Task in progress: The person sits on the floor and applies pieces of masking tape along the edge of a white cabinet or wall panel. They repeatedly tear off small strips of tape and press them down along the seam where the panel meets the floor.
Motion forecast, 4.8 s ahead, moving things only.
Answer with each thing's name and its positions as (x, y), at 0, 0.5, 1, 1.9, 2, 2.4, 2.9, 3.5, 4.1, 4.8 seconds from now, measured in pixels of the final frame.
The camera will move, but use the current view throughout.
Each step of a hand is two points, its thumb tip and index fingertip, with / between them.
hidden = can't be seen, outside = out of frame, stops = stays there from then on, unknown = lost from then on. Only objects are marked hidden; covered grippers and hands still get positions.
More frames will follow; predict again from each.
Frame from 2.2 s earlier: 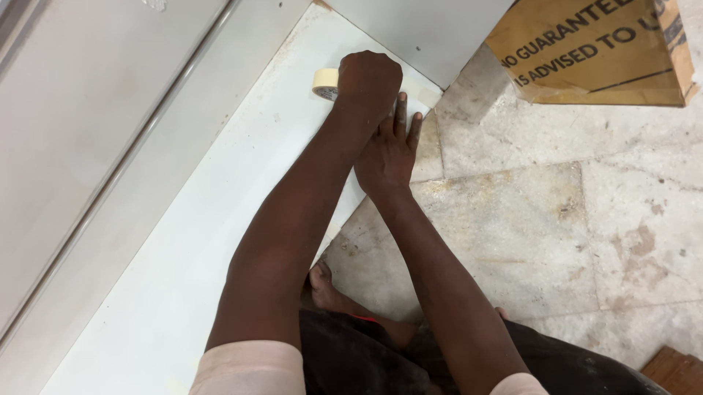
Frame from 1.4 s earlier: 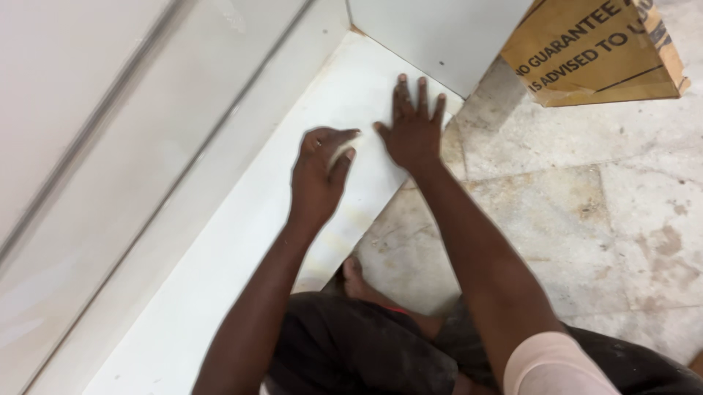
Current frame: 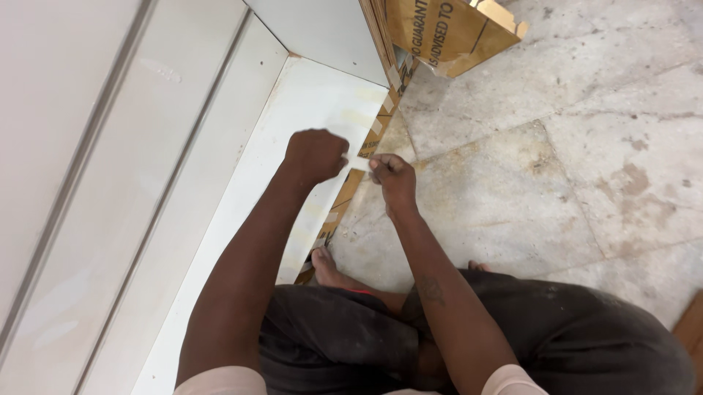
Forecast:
roll of cream masking tape: (327, 157) (312, 127) (314, 129) (314, 129) (312, 126) (291, 121) (265, 114) (280, 111) (280, 110) (270, 116)
left hand: (342, 163)/(339, 157) (347, 130)/(346, 135) (347, 135)/(347, 138) (353, 138)/(348, 138) (355, 138)/(348, 138) (340, 138)/(334, 132) (314, 130)/(301, 123) (320, 113)/(313, 113) (323, 111)/(317, 113) (311, 116)/(307, 116)
right hand: (373, 161)/(370, 160) (369, 145)/(369, 143) (367, 143)/(369, 142) (352, 176)/(369, 143) (351, 177)/(370, 143) (353, 180)/(371, 148) (315, 168)/(338, 131) (305, 163)/(327, 126) (300, 159)/(309, 122) (297, 155)/(303, 120)

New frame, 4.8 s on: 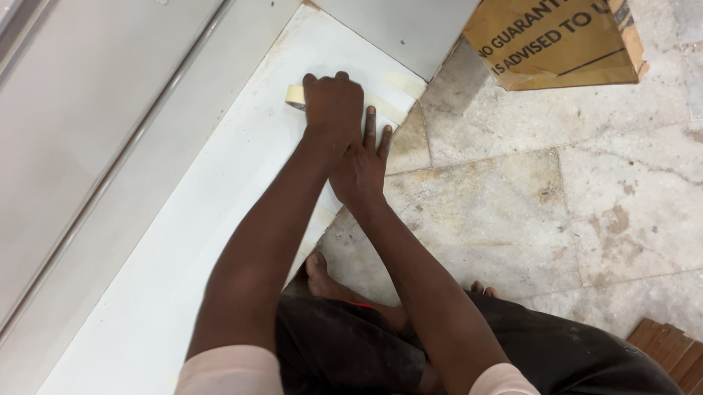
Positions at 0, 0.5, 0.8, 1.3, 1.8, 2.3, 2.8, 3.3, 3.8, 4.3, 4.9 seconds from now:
roll of cream masking tape: (301, 98) (307, 129) (320, 197) (392, 238) (391, 231) (369, 186) (355, 162) (352, 161) hidden hidden (279, 144)
left hand: (348, 110)/(344, 110) (324, 134)/(326, 126) (331, 200)/(329, 169) (405, 248)/(412, 222) (406, 242)/(404, 198) (388, 194)/(383, 185) (385, 188)/(387, 182) (390, 185)/(387, 180) (383, 178)/(381, 175) (381, 186)/(377, 176) (330, 155)/(325, 152)
right hand: (324, 150)/(341, 113) (328, 148)/(347, 110) (371, 154)/(382, 125) (407, 235)/(406, 216) (412, 217)/(412, 216) (395, 194)/(391, 195) (383, 188)/(381, 192) (386, 187)/(383, 190) (365, 224)/(392, 186) (362, 230)/(385, 193) (353, 220)/(369, 189)

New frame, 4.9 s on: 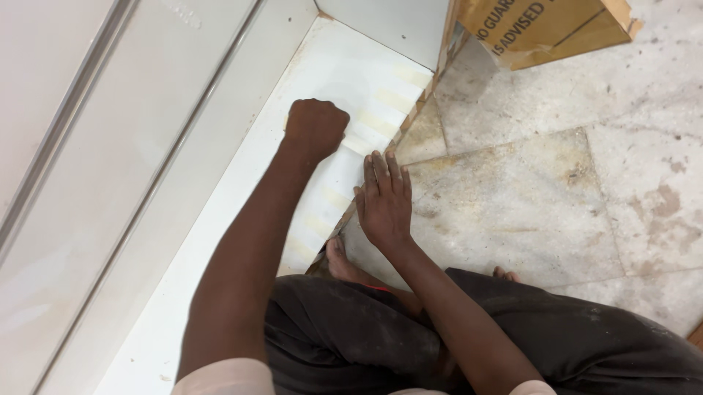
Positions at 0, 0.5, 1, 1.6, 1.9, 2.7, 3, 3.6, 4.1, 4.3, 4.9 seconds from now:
roll of cream masking tape: (290, 124) (296, 122) (297, 121) (304, 137) (286, 160) (306, 149) (348, 172) (337, 185) (337, 152) stops
left hand: (336, 132)/(332, 129) (338, 125)/(333, 123) (341, 127)/(336, 124) (310, 140)/(310, 131) (292, 158)/(285, 137) (317, 154)/(307, 127) (353, 185)/(338, 131) (360, 194)/(364, 173) (373, 178)/(370, 177) (372, 176)/(370, 176) (375, 177)/(376, 168)
right hand: (358, 189)/(370, 159) (331, 166)/(347, 136) (318, 159)/(334, 127) (328, 156)/(343, 121) (378, 151)/(385, 113) (385, 176)/(390, 150) (361, 174)/(367, 148) (396, 184)/(394, 186) (382, 182)/(381, 181) (382, 181)/(381, 180) (384, 184)/(391, 176)

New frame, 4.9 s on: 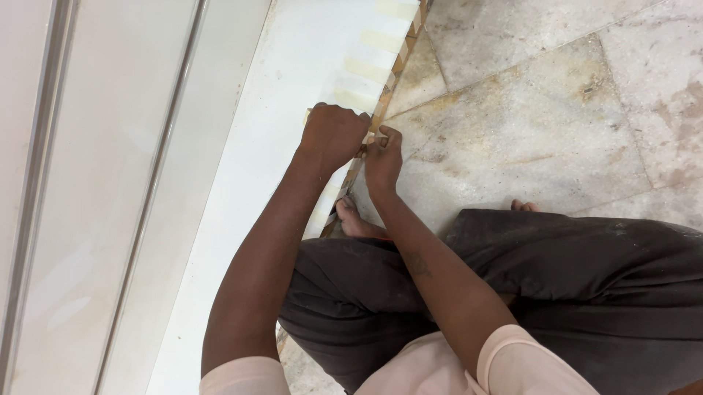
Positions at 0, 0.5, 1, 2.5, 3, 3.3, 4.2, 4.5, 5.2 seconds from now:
roll of cream masking tape: (312, 115) (310, 116) hidden (253, 100) (234, 133) (217, 161) (251, 163) (265, 157) (309, 170)
left hand: (354, 137)/(355, 127) (351, 131)/(352, 128) (322, 133)/(314, 129) (306, 106)/(298, 107) (269, 136)/(268, 135) (223, 158)/(210, 141) (259, 160)/(242, 140) (278, 155)/(260, 132) (322, 171)/(309, 145)
right hand: (371, 142)/(378, 132) (357, 170)/(374, 133) (373, 169)/(378, 134) (291, 151)/(304, 115) (291, 149)/(299, 112) (300, 124)/(299, 84) (357, 145)/(350, 134) (427, 178)/(426, 171) (448, 140)/(447, 125)

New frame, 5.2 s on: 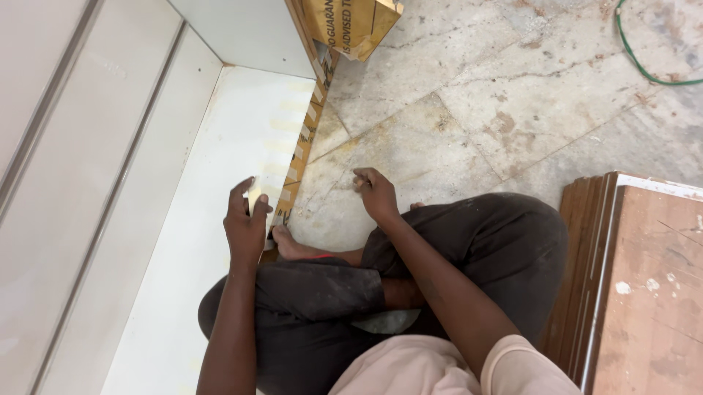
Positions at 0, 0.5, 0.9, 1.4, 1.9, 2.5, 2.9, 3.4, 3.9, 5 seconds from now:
roll of cream masking tape: (254, 197) (276, 200) (287, 203) (282, 198) (299, 188) (309, 182) (308, 179) (308, 179) (313, 180) (346, 209)
left hand: (263, 196)/(253, 180) (286, 200)/(278, 186) (294, 211)/(291, 195) (290, 204)/(287, 188) (307, 194)/(306, 180) (317, 191)/(314, 176) (315, 189)/(313, 173) (318, 183)/(315, 170) (321, 182)/(319, 170) (351, 218)/(341, 195)
right hand: (358, 179)/(356, 171) (348, 119)/(352, 97) (340, 115)/(337, 97) (337, 107)/(336, 79) (342, 102)/(338, 78) (345, 99)/(337, 73) (342, 99)/(344, 73) (345, 107)/(345, 84) (337, 116)/(335, 94) (361, 205)/(359, 192)

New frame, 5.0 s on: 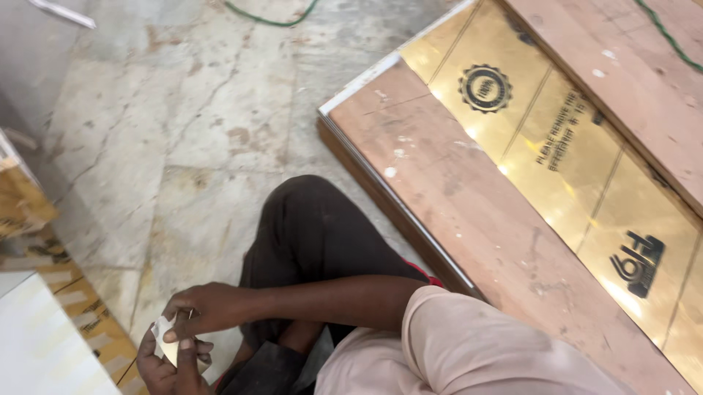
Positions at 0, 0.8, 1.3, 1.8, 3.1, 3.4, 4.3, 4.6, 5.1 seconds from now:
roll of cream masking tape: (171, 340) (181, 277) (177, 282) (173, 285) outside (131, 295) (84, 330) stops
left hand: (186, 340)/(159, 330) outside outside outside outside outside outside outside outside
right hand: (175, 329)/(171, 314) (173, 267)/(170, 252) (167, 272)/(165, 259) (167, 271)/(165, 256) (95, 349)/(88, 323) (128, 275)/(122, 254) (82, 290)/(56, 262) (59, 247)/(27, 219) (70, 278)/(46, 273)

